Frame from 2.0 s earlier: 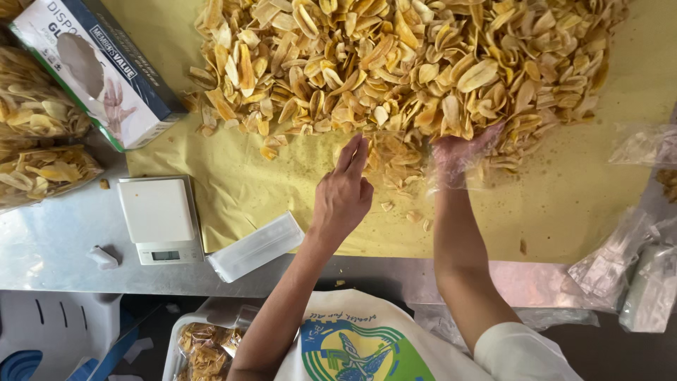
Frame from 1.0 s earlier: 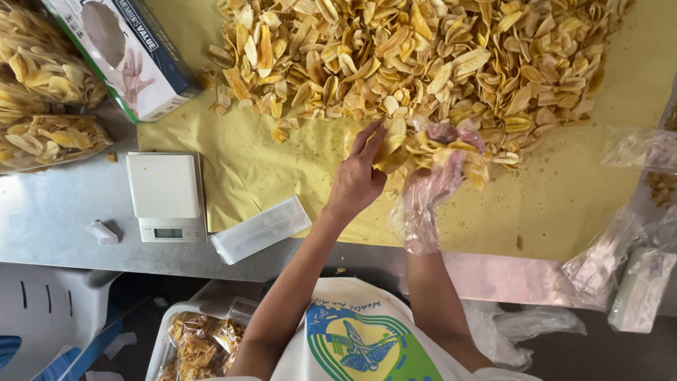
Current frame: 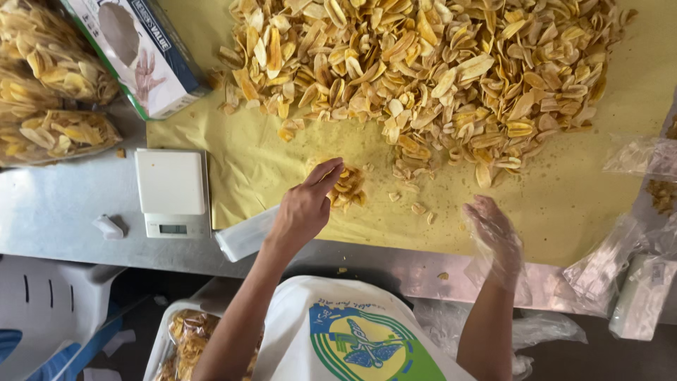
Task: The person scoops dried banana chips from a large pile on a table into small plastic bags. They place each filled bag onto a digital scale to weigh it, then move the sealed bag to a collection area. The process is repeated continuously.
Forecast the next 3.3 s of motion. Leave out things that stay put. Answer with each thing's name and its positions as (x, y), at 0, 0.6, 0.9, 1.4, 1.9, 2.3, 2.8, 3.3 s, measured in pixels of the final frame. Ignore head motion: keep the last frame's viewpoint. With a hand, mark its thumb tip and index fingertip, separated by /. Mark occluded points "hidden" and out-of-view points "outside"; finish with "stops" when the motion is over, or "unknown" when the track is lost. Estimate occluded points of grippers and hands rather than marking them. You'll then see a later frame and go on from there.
small clear plastic chip bag: (343, 184) (332, 188) (322, 177) (189, 193) (110, 196) (89, 202) stops
left hand: (322, 195)/(342, 166) (302, 204)/(318, 167) (303, 190)/(317, 155) (183, 208)/(173, 166) (118, 205)/(100, 180) (103, 216)/(85, 198) (99, 260)/(86, 247) (67, 229)/(54, 212)
right hand: (468, 207)/(474, 195) (487, 223)/(488, 206) (492, 219)/(498, 212) (461, 172)/(465, 158) (399, 146)/(414, 99) (406, 144)/(404, 129) (420, 122)/(419, 116) (208, 158)/(206, 162)

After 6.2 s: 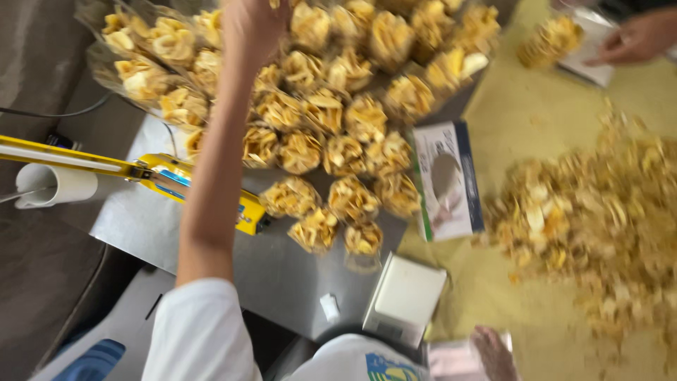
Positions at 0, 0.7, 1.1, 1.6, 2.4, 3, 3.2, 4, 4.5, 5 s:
small clear plastic chip bag: hidden hidden hidden (483, 331) (527, 353) outside outside (507, 272) (601, 267) (621, 302)
handful of banana chips: hidden hidden hidden hidden hidden hidden hidden hidden (590, 235) (657, 321)
right hand: (475, 327)/(475, 313) outside outside outside (523, 368)/(523, 359) (615, 364)/(606, 349) outside/(630, 371) (522, 271)/(496, 260) (600, 268)/(593, 221) outside/(663, 300)

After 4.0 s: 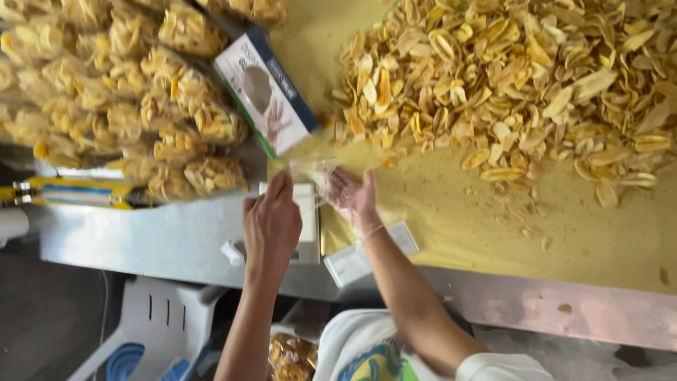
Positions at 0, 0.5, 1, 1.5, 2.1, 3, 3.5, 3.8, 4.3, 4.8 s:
small clear plastic chip bag: (312, 175) (332, 138) (406, 158) (405, 166) (410, 179) (414, 172) (419, 186) (414, 213) (342, 216) (255, 214)
handful of banana chips: hidden (412, 92) (515, 150) (467, 157) hidden hidden hidden hidden hidden hidden
handful of banana chips: hidden hidden hidden hidden hidden (538, 155) (516, 176) hidden hidden hidden
left hand: (285, 206)/(287, 177) (310, 174)/(315, 133) (388, 181)/(395, 136) (420, 190)/(426, 140) (397, 192)/(406, 157) (425, 196)/(432, 155) (423, 212)/(427, 169) (391, 232)/(402, 196) (320, 246)/(331, 209) (238, 247)/(229, 214)
right hand: (375, 164)/(334, 165) (440, 122)/(407, 76) (544, 157)/(518, 123) (504, 180)/(499, 139) (507, 235)/(463, 232) (580, 156)/(551, 130) (508, 175)/(529, 161) (529, 180)/(537, 173) (516, 217)/(517, 209) (382, 135)/(382, 117)

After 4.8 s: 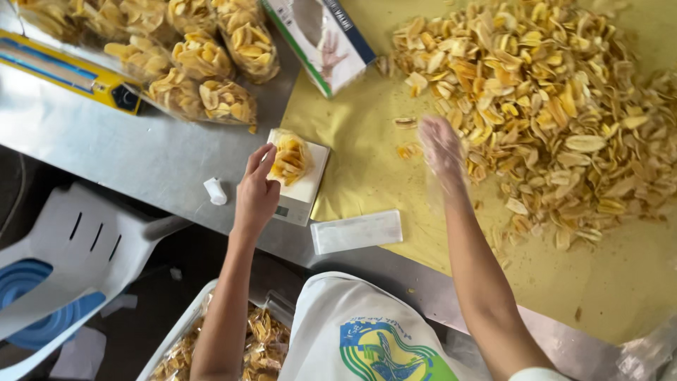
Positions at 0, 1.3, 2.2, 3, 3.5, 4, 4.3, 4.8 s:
small clear plastic chip bag: (289, 158) (288, 169) (288, 169) (294, 175) (280, 187) stops
left hand: (269, 181)/(278, 143) (255, 190)/(256, 173) (259, 206)/(238, 177) (307, 198)/(281, 173) (252, 207)/(241, 188) (256, 199)/(253, 182) (256, 201)/(251, 186) (248, 210)/(238, 194)
right hand: (424, 134)/(426, 120) (389, 111)/(391, 87) (291, 176)/(291, 170) (292, 178)/(288, 172) (465, 182)/(457, 187) (398, 175)/(399, 175) (281, 181)/(292, 179) (299, 173)/(306, 173)

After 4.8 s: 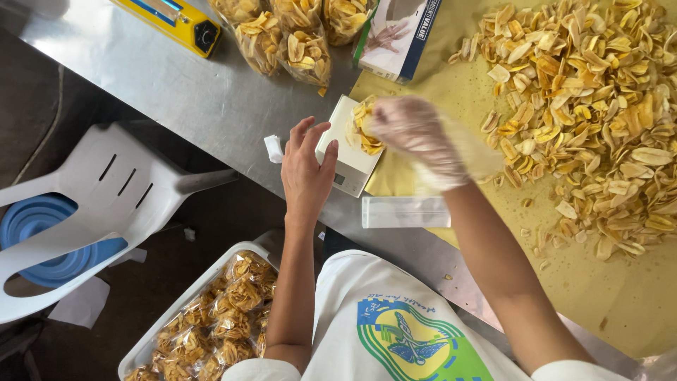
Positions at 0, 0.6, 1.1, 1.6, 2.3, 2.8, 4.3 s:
small clear plastic chip bag: (367, 125) (367, 125) (367, 125) (367, 125) (385, 131) outside outside
box of disposable gloves: (395, 31) (395, 31) (395, 31) (395, 31) (395, 31) (395, 31) (413, 22)
left hand: (334, 143)/(327, 125) (337, 134)/(328, 111) (358, 142)/(364, 128) (338, 151)/(336, 134) (373, 143)/(374, 113) outside outside
right hand: (378, 121)/(384, 122) (474, 195)/(470, 195) (449, 175)/(447, 173) (355, 125)/(356, 122) (504, 166)/(500, 169) (469, 211)/(468, 210) (392, 69)/(396, 55)

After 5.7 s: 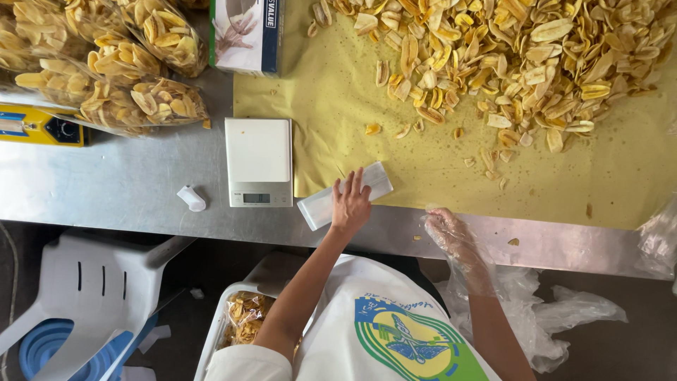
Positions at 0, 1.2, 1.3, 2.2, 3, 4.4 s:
small clear plastic chip bag: hidden (370, 174) (372, 174) (366, 178) (370, 171) (403, 161)
left hand: (365, 201)/(365, 191) (372, 195)/(366, 189) (371, 193)/(365, 185) (363, 183)/(368, 180) (376, 173)/(373, 167) (440, 165)/(443, 162)
right hand: (426, 224)/(427, 215) (392, 175)/(388, 170) (395, 170)/(388, 165) (418, 180)/(412, 177) (377, 167)/(374, 160) (439, 164)/(413, 164)

